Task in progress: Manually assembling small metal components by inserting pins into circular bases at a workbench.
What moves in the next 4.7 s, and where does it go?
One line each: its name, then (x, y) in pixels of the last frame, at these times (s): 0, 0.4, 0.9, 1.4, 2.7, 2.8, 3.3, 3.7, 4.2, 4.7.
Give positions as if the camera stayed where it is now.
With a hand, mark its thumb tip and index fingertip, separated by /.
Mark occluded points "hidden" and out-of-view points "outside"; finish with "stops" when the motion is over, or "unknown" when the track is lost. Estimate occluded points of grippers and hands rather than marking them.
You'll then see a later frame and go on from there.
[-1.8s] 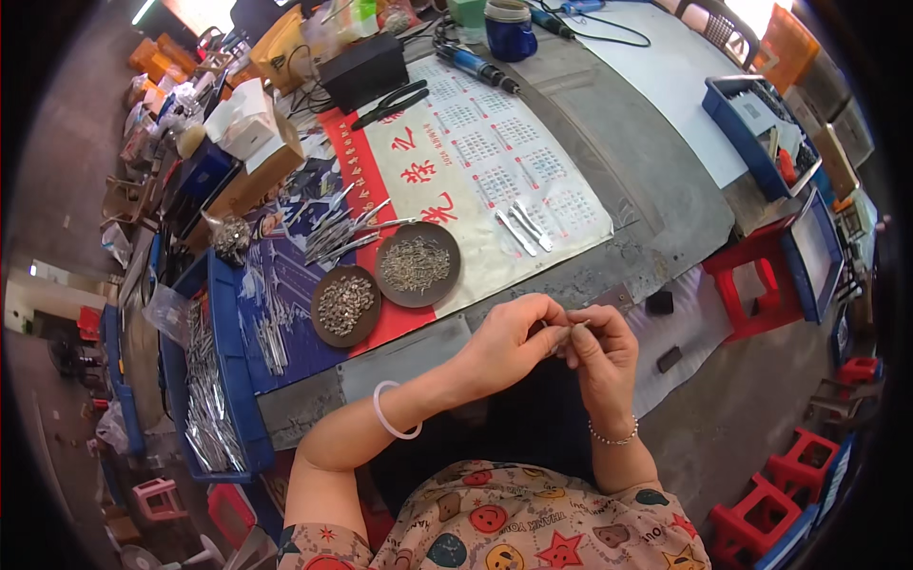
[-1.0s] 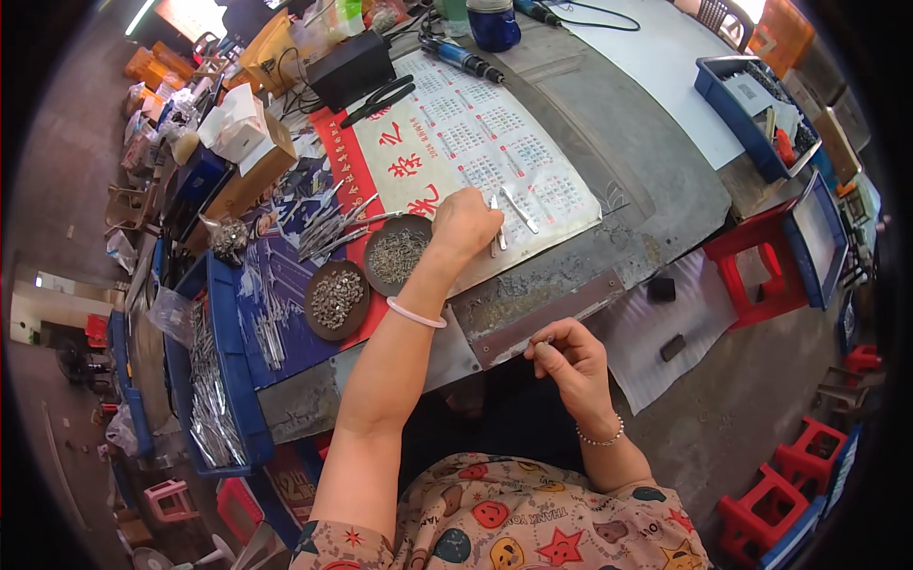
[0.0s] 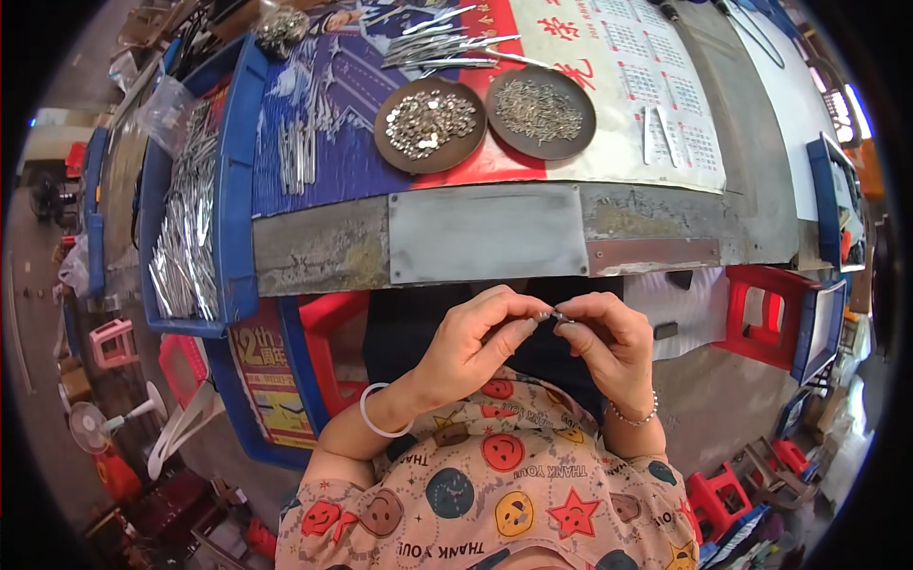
slim silver metal strip: (542, 316) (520, 337) (524, 336) (524, 343) (544, 359) (547, 358) (537, 361) (533, 373) (531, 376) (524, 366)
left hand: (527, 325)/(541, 309) (508, 341)/(522, 324) (508, 341)/(525, 324) (509, 348)/(525, 333) (526, 369)/(531, 352) (526, 368)/(532, 352) (526, 375)/(530, 374) (531, 379)/(531, 383) (535, 370)/(532, 394) (536, 367)/(543, 388)
right hand: (565, 328)/(563, 309) (548, 341)/(549, 328) (557, 342)/(552, 330) (563, 371)/(553, 343) (565, 351)/(557, 369) (568, 348)/(557, 368) (552, 349)/(555, 370) (544, 359)/(552, 375) (529, 363)/(549, 368) (534, 352)/(555, 363)

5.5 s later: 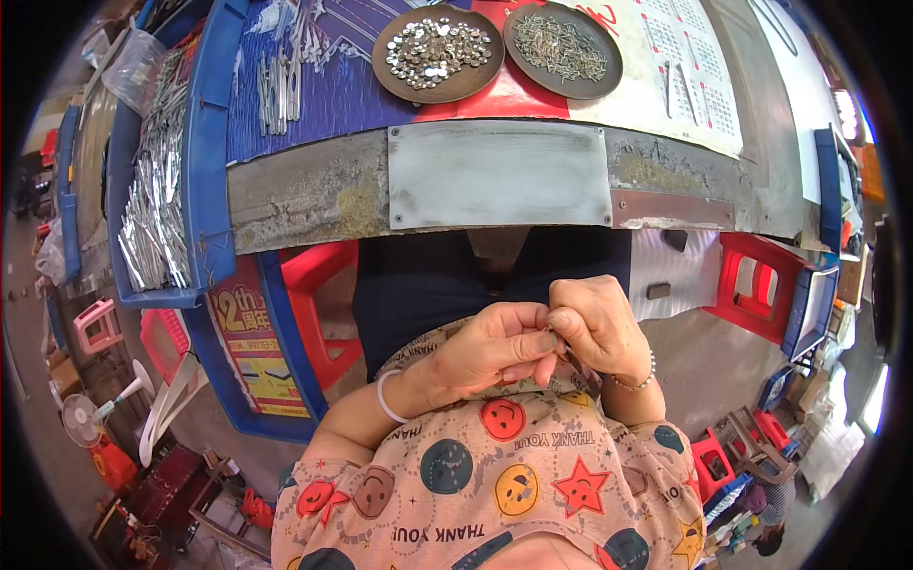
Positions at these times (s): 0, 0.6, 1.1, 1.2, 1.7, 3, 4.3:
slim silver metal strip: (551, 332) (546, 335) (543, 332) (537, 326) (544, 316) (528, 272) (513, 269)
left hand: (552, 331)/(562, 344) (548, 335)/(553, 348) (537, 343)/(543, 337) (534, 340)/(537, 336) (528, 335)/(537, 322) (507, 305)/(513, 281) (487, 277)/(510, 269)
right hand: (543, 315)/(568, 320) (545, 320)/(566, 325) (545, 316)/(564, 326) (543, 316)/(561, 327) (558, 301)/(550, 325) (513, 276)/(524, 286) (546, 262)/(542, 259)

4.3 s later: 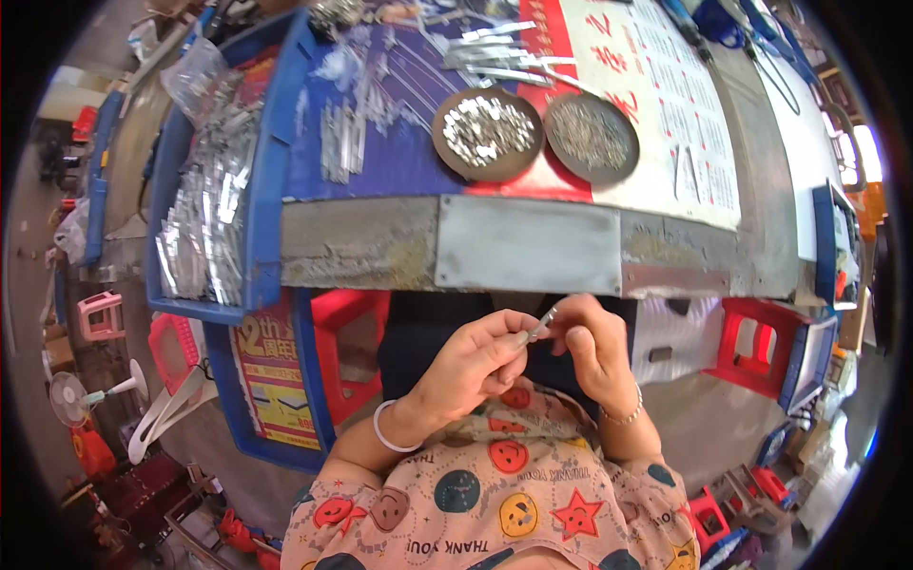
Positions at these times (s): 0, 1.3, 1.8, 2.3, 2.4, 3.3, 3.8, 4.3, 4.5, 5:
slim silver metal strip: (539, 328) (619, 273) (584, 296) (557, 311) (556, 312) (540, 301) (476, 231) (462, 36) (478, 16) hidden
left hand: (517, 334)/(536, 328) (611, 271)/(619, 256) (596, 303)/(594, 284) (571, 313)/(575, 299) (569, 314)/(573, 299) (557, 300)/(566, 289) (501, 235)/(504, 217) (472, 36)/(473, 35) (487, 16)/(485, 12) (493, 38)/(483, 34)
right hand: (567, 324)/(563, 321) (642, 288)/(646, 260) (629, 325)/(627, 278) (624, 331)/(612, 284) (622, 331)/(609, 285) (614, 309)/(594, 270) (622, 280)/(628, 259) (625, 263)/(623, 246) (613, 268)/(612, 255) (607, 271)/(606, 259)

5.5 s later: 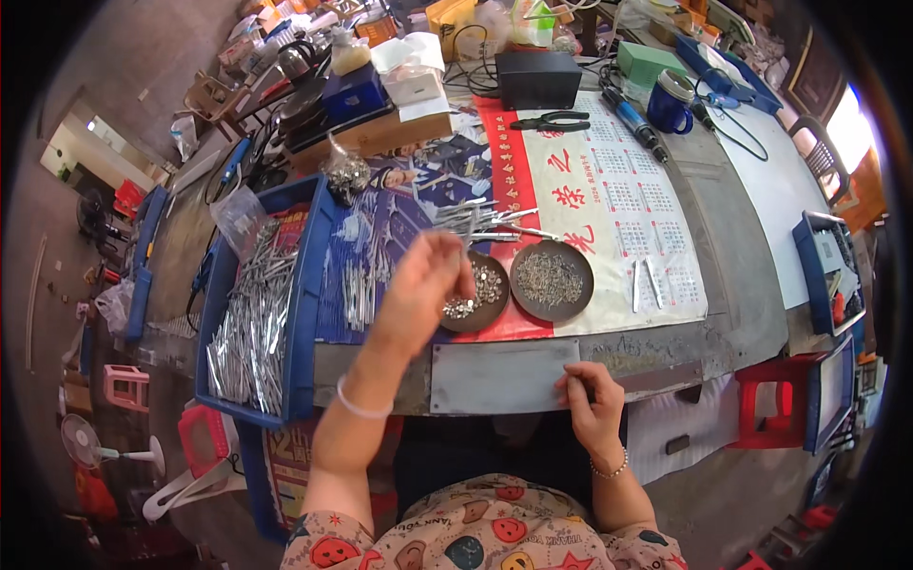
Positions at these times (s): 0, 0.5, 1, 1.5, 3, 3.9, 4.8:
slim silver metal strip: (466, 245) (473, 411) (487, 431) (492, 434) (488, 416) (505, 428) (528, 464)
left hand: (455, 253)/(460, 247) (465, 426)/(485, 428) (481, 444)/(500, 445) (485, 447)/(501, 442) (473, 429)/(486, 433) (494, 447)/(494, 450) (516, 470)/(532, 463)
right hand: (570, 380)/(568, 371) (559, 297)/(555, 278) (566, 263)/(568, 259) (567, 258)/(572, 262) (509, 418)/(512, 417) (500, 441)/(511, 438) (527, 473)/(520, 457)

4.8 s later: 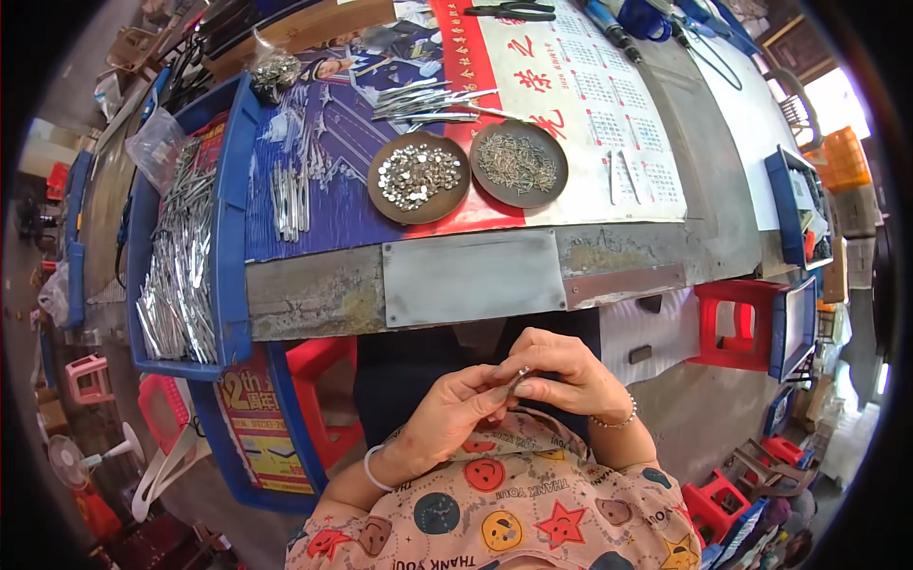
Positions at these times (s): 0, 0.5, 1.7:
slim silver metal strip: (516, 380) (487, 367) (460, 335)
left hand: (501, 389)/(518, 379) (473, 383)/(487, 375) (452, 354)/(461, 341)
right hand: (519, 392)/(506, 373) (513, 223)/(509, 214) (483, 353)/(482, 345)

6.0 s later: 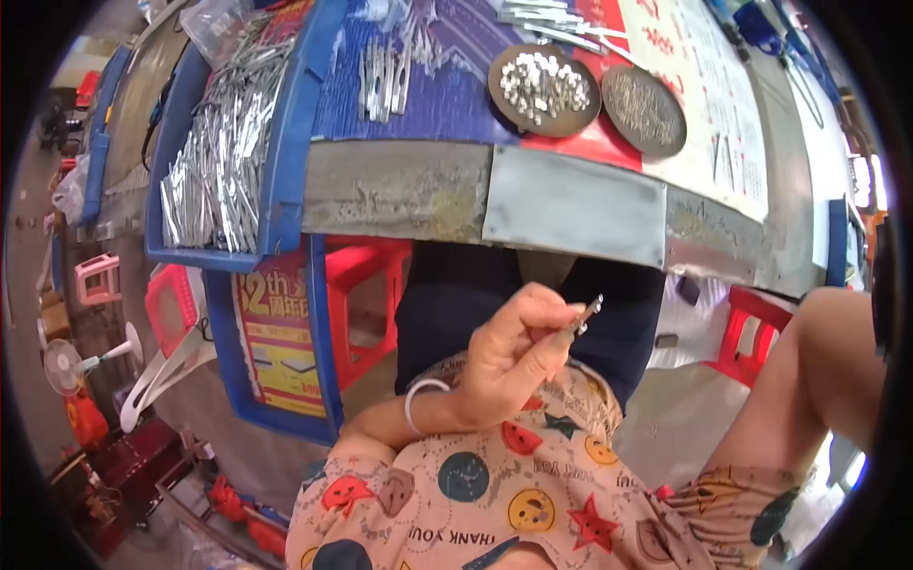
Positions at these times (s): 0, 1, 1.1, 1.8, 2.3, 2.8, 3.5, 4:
slim silver metal strip: (585, 318) (606, 329) (611, 326) (609, 319) (608, 311) (609, 302) (605, 334) (562, 207)
left hand: (565, 335)/(579, 310) (580, 348)/(594, 328) (584, 347)/(597, 328) (584, 340)/(594, 325) (585, 334)/(592, 308) (584, 326)/(588, 309) (592, 331)/(600, 330) (561, 218)/(567, 201)

